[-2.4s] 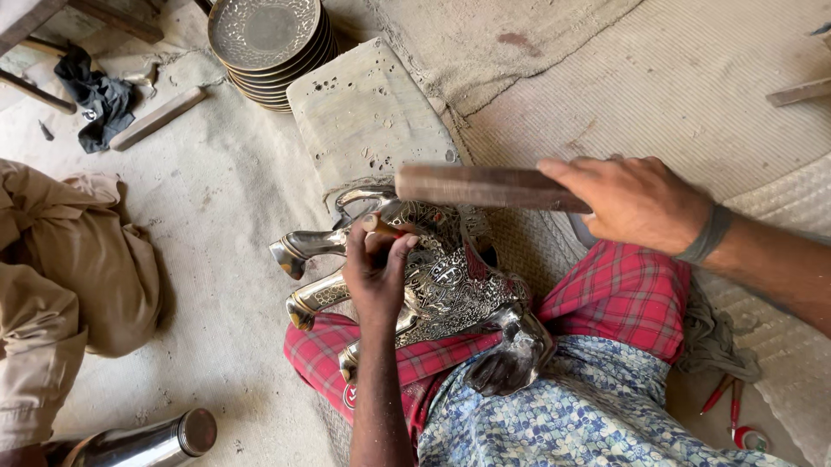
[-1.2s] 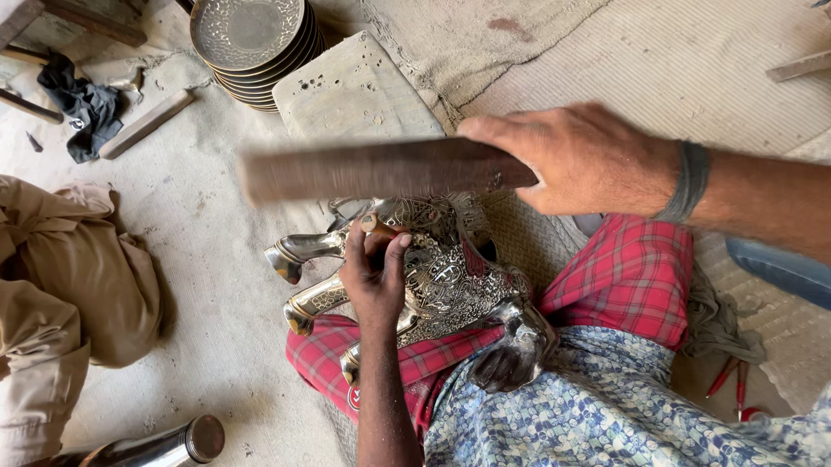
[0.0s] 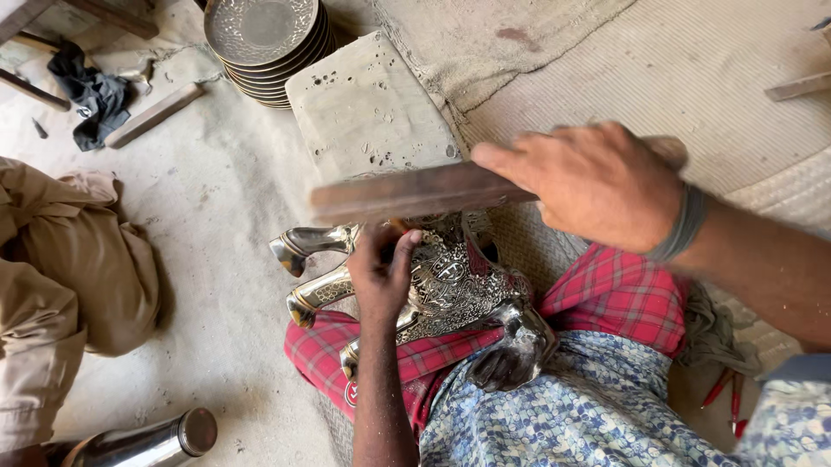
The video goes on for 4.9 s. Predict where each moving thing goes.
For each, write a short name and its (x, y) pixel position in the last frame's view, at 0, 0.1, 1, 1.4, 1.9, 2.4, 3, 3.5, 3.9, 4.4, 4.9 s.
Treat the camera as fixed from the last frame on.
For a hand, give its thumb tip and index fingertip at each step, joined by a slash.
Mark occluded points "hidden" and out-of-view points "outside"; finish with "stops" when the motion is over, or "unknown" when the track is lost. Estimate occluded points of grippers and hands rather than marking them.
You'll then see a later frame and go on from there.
long dark wooden mallet stick: (500, 180) (490, 170) (410, 136) (478, 201) (522, 202) (458, 205) (511, 211) (539, 221) (493, 175) (517, 206) (540, 216)
small orange-handled chisel: (396, 227) (389, 227) (401, 236) (402, 241) hidden hidden (402, 233) (418, 237) (420, 236) stops
left hand: (415, 235)/(395, 218) (395, 235)/(372, 218) (420, 244)/(397, 223) (419, 243)/(397, 226) (421, 246)/(404, 236) (423, 244)/(404, 239) (423, 244)/(411, 230) (432, 248)/(422, 229) (434, 245)/(422, 222) (434, 246)/(424, 232) (431, 252)/(419, 226)
right hand: (527, 181)/(485, 132) (552, 186)/(517, 136) (500, 197)/(467, 132) (535, 207)/(493, 157) (559, 206)/(513, 163) (538, 213)/(500, 161) (552, 220)/(523, 172) (565, 255)/(559, 203) (551, 217)/(533, 165) (562, 228)/(543, 181) (577, 235)/(565, 182)

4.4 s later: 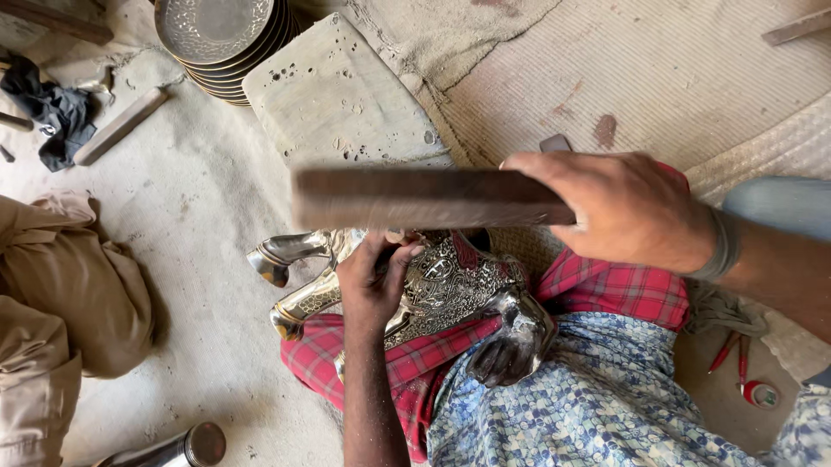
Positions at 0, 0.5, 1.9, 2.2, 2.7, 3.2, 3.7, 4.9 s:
long dark wooden mallet stick: (493, 197) (520, 203) (518, 212) (515, 229) (516, 225) (521, 228) (528, 220) (469, 167)
small orange-handled chisel: (401, 237) (403, 238) (402, 249) hidden hidden hidden (339, 248) (359, 226)
left hand: (413, 244)/(401, 230) (410, 250)/(395, 225) (418, 254)/(403, 233) (416, 258)/(416, 252) (409, 261)/(406, 245) (410, 260)/(410, 251) (356, 253)/(303, 246) (371, 237)/(329, 226)
right hand: (543, 215)/(517, 169) (561, 219)/(543, 165) (563, 241)/(535, 186) (550, 239)/(529, 189) (561, 225)/(540, 191) (571, 238)/(547, 191) (566, 251)/(551, 194) (465, 159)/(381, 149)

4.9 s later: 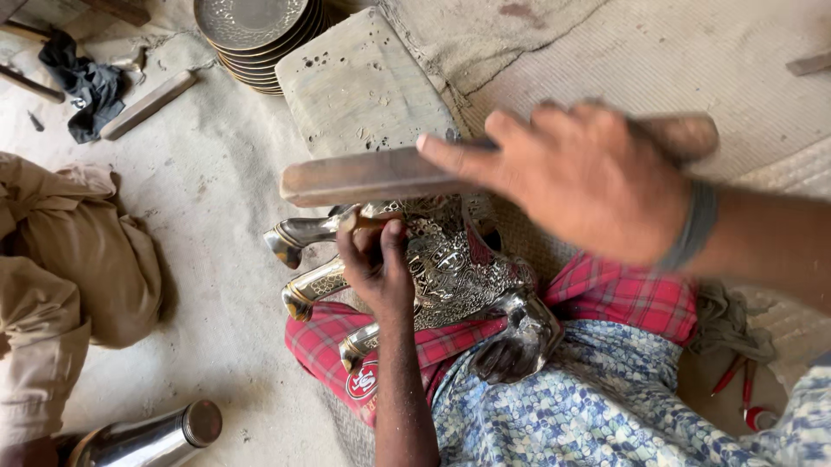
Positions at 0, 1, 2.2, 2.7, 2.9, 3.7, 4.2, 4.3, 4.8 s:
long dark wooden mallet stick: (500, 161) (489, 196) (504, 179) (488, 229) (510, 234) (535, 250) (525, 262) stops
small orange-handled chisel: (379, 218) hidden (403, 256) (361, 315) (347, 334) (304, 394) (265, 382) (271, 392) hidden
left hand: (391, 230)/(351, 216) (400, 236)/(376, 217) (422, 249)/(400, 234) (414, 261)/(404, 249) (413, 261)/(416, 254) (309, 390)/(289, 387) (280, 380)/(258, 372) (275, 392)/(259, 382) (236, 398)/(219, 396)
right hand: (495, 155)/(419, 137) (519, 178)/(444, 165) (545, 193)/(509, 148) (554, 199)/(508, 191) (574, 216)/(519, 211) (551, 293)/(553, 242) (544, 287)/(537, 244) stops

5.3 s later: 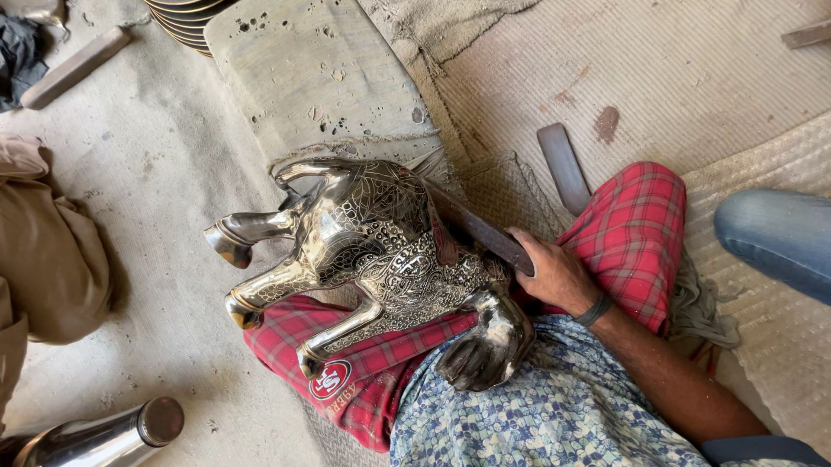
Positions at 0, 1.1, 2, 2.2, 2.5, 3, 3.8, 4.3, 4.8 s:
long dark wooden mallet stick: (493, 237) (684, 195) hidden hidden hidden hidden (705, 303) stops
small orange-handled chisel: hidden hidden (204, 307) (201, 300) (212, 342) (190, 298) (314, 151) (200, 137) (116, 304)
engraved metal elephant statue: (387, 258) (387, 258) (385, 263) (389, 261) (384, 275) (377, 290) (395, 309) (379, 312) (384, 301)
worn whitish work block: (321, 75) (321, 75) (321, 75) (321, 75) (321, 75) (321, 75) (325, 83) (377, 129) (377, 129)
left hand: (157, 429)/(138, 428) (161, 392)/(153, 387) (206, 298)/(206, 287) (209, 295)/(210, 285) (217, 331)/(218, 322) (201, 293)/(202, 279) (312, 176)/(317, 148) (208, 128)/(214, 130) (135, 304)/(117, 280)
right hand: (519, 271)/(512, 226) (644, 240)/(707, 204) (555, 248)/(547, 245) (554, 256)/(552, 250) (568, 241)/(574, 229) (604, 287)/(611, 257) (630, 329)/(648, 307) (640, 367)/(642, 331) (632, 378)/(626, 328)

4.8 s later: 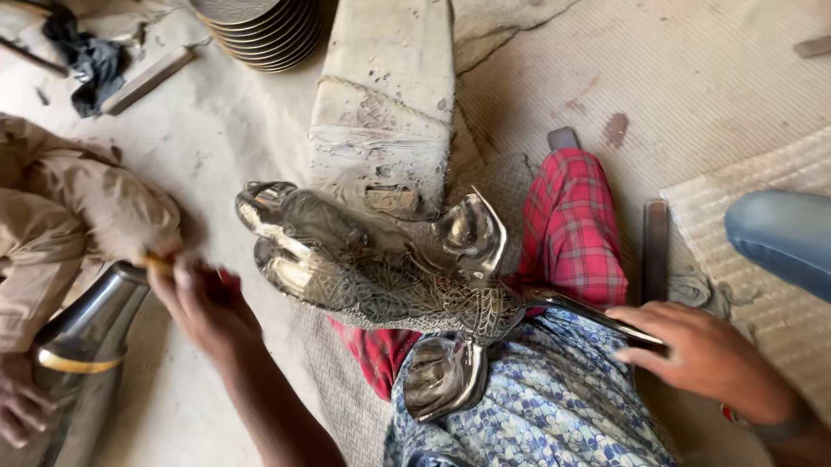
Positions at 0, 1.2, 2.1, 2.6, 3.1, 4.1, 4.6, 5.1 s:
long dark wooden mallet stick: (654, 266) (593, 212) (515, 267) (558, 249) (543, 272) (577, 257) (560, 276) (552, 286)
small orange-handled chisel: (175, 269) (390, 337) hidden hidden hidden hidden (405, 317) (403, 315)
engraved metal elephant statue: (392, 279) (359, 270) stops
left hand: (190, 268)/(176, 251) (414, 333)/(375, 329) (414, 340)/(393, 332) (409, 354)/(388, 338) (409, 346)/(387, 338) (413, 313)/(403, 302) (368, 308)/(389, 306) (374, 316)/(398, 311)
right hand: (623, 356)/(617, 310) (626, 257)/(624, 185) (497, 267)/(431, 241) (517, 277)/(459, 249) (519, 280)/(475, 256) (529, 269)/(493, 248) (523, 267)/(486, 253) (545, 264)/(510, 256)

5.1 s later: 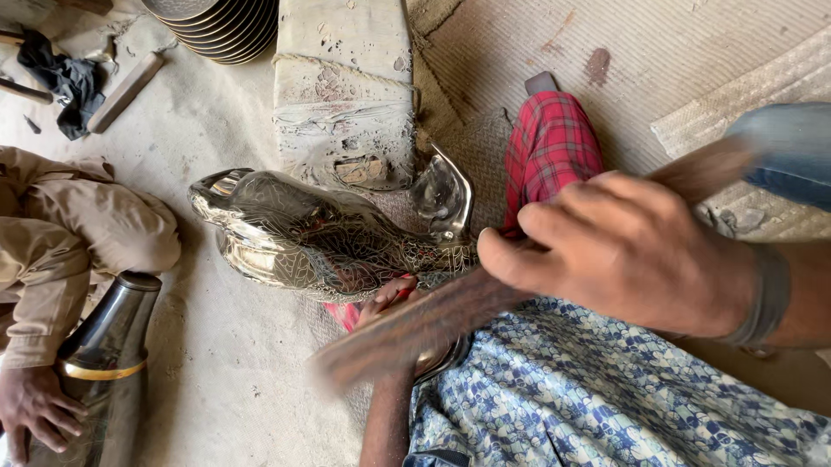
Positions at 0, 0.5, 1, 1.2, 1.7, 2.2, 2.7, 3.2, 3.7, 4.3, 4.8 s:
long dark wooden mallet stick: (539, 266) (562, 258) (517, 295) (512, 310) (520, 225) (424, 263) (432, 254) (441, 263) (438, 269) (491, 223) (470, 244)
small orange-handled chisel: (403, 298) (404, 303) (394, 323) (398, 330) (371, 329) hidden hidden hidden hidden hidden hidden
left hand: (372, 303)/(397, 295) (370, 311)/(394, 293) (419, 307)/(409, 298) (418, 305)/(402, 296) (406, 309)/(364, 301) (413, 315)/(388, 310) (417, 317)/(396, 314) (422, 318)/(402, 314) (423, 320)/(405, 314) (428, 317)/(412, 315) (416, 311)/(393, 310)
right hand: (537, 236)/(495, 233) (531, 251)/(481, 244) (524, 268)/(478, 249) (496, 270)/(459, 265) (541, 233)/(468, 193) (460, 244)/(392, 221) (476, 256)/(389, 209) (482, 271)/(394, 232) (482, 277)/(397, 225) (491, 234)/(419, 220) (489, 254)/(406, 232)

